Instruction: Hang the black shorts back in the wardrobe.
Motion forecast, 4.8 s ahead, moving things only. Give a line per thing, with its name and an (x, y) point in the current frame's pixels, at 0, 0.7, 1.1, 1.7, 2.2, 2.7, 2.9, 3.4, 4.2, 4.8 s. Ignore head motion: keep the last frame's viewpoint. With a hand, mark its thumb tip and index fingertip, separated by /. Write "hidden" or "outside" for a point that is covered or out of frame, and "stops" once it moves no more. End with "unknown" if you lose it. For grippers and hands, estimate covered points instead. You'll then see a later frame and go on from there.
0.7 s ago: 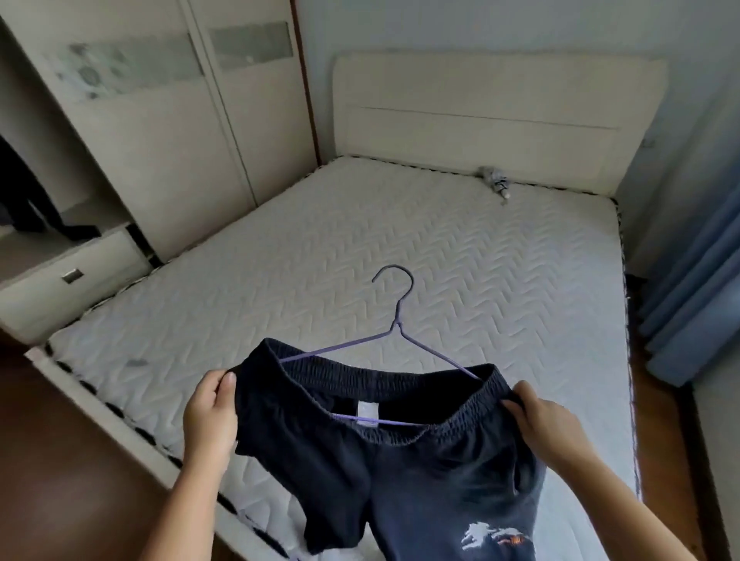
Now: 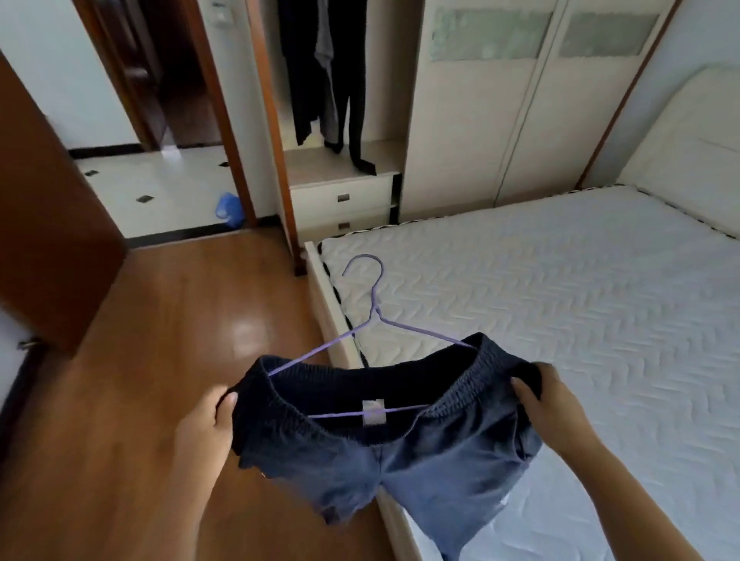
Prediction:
black shorts on a purple hanger: (387, 445) (246, 321) (235, 220) (232, 155) (301, 135) (345, 145) (357, 145) (375, 132) (388, 82) (387, 29)
left hand: (227, 392)/(230, 387) (158, 295)/(155, 296) (163, 199)/(156, 205) (194, 137)/(192, 140) (288, 118)/(285, 123) (347, 128)/(341, 127) (367, 126)/(364, 129) (379, 119)/(379, 123) (389, 49)/(390, 47) outside
right hand: (515, 379)/(526, 369) (342, 246)/(334, 247) (303, 188)/(302, 190) (285, 145)/(286, 145) (354, 145)/(353, 141) (374, 170)/(372, 164) (378, 165)/(377, 165) (394, 142)/(393, 143) (401, 81)/(400, 87) (396, 9)/(392, 15)

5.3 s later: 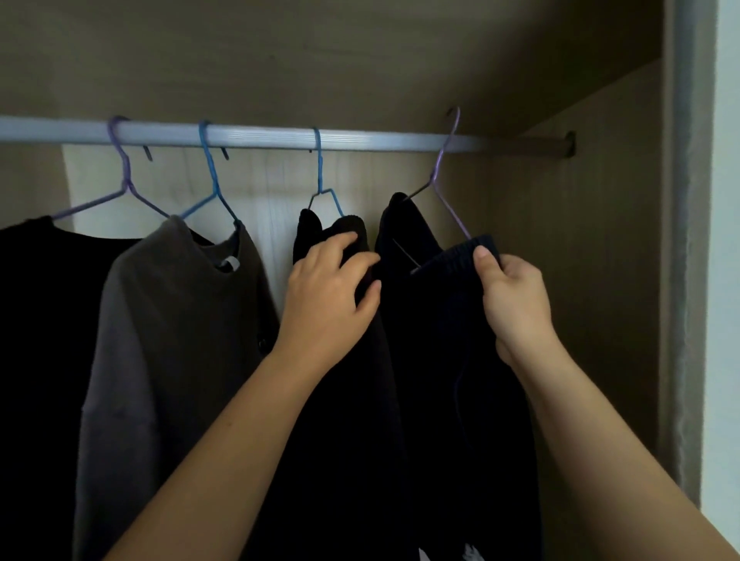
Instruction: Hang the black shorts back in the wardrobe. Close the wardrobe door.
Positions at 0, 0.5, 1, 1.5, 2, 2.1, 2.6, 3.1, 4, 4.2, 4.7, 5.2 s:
black shorts on a purple hanger: (457, 387) (430, 357) (443, 379) (489, 427) (489, 427) (489, 427) (489, 427) hidden hidden hidden hidden hidden
white sliding wardrobe door with glass band: (717, 335) (717, 335) (717, 335) (717, 335) outside outside outside outside outside outside outside outside
left hand: (373, 282)/(372, 257) (357, 282)/(357, 255) (367, 307)/(359, 266) (403, 373)/(369, 319) (411, 425)/(377, 373) (413, 443)/(379, 391) (383, 545)/(380, 519) outside unknown
right hand: (478, 242)/(468, 270) (437, 200)/(442, 221) (463, 247)/(474, 250) (584, 401)/(584, 382) (652, 464)/(724, 489) (656, 464)/(735, 502) (605, 480)/(695, 525) outside outside outside outside outside

